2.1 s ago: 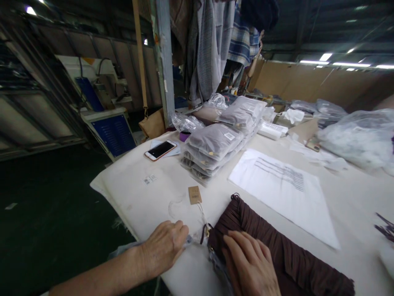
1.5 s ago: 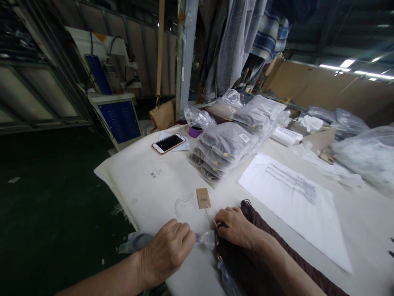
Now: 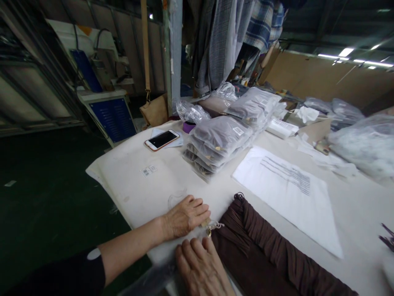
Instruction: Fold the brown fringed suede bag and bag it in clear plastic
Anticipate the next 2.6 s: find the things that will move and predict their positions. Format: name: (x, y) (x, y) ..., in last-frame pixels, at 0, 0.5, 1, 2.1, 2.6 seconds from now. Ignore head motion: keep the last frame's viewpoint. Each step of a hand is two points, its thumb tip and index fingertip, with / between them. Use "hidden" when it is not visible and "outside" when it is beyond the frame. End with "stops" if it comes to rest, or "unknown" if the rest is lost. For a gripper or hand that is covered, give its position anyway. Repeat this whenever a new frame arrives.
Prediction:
brown fringed suede bag: (271, 255) (275, 267) (287, 275) (296, 287) outside
plastic-wrapped wrist strap: (157, 278) (304, 237) (318, 243) (328, 248) (331, 248)
left hand: (204, 219)/(209, 215) (202, 227)/(210, 226) (238, 227)/(250, 248) (252, 264)/(254, 260) (241, 250)/(244, 242)
right hand: (179, 264)/(174, 252) (243, 238)/(247, 227) (253, 239)/(255, 226) (275, 242)/(270, 236) (281, 246)/(270, 241)

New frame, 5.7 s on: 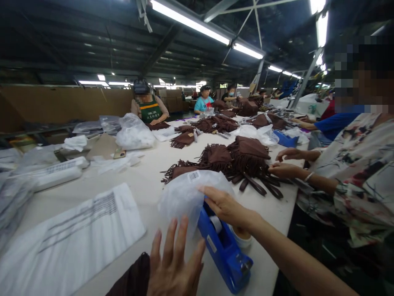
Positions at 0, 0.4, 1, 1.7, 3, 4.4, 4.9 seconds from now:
brown fringed suede bag: (134, 281) (134, 281) (134, 281) (134, 281) outside outside outside
small clear plastic sheet: (185, 201) (188, 195) (183, 200) (182, 227) outside outside outside
left hand: (194, 247)/(202, 233) (178, 202)/(174, 198) (172, 204)/(178, 191) (168, 235)/(166, 242) outside unknown
right hand: (207, 201)/(195, 193) (202, 197)/(198, 195) (189, 198)/(189, 202) (182, 229)/(185, 228) outside (92, 295)/(79, 289) unknown

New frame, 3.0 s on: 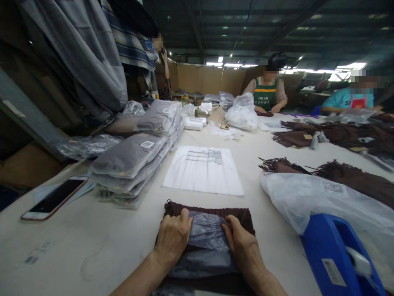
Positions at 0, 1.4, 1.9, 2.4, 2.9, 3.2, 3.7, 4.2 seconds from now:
brown fringed suede bag: (206, 251) (213, 216) (207, 209) stops
small clear plastic sheet: (204, 243) (215, 224) (208, 223) stops
right hand: (228, 226)/(225, 222) (237, 204)/(231, 194) unknown

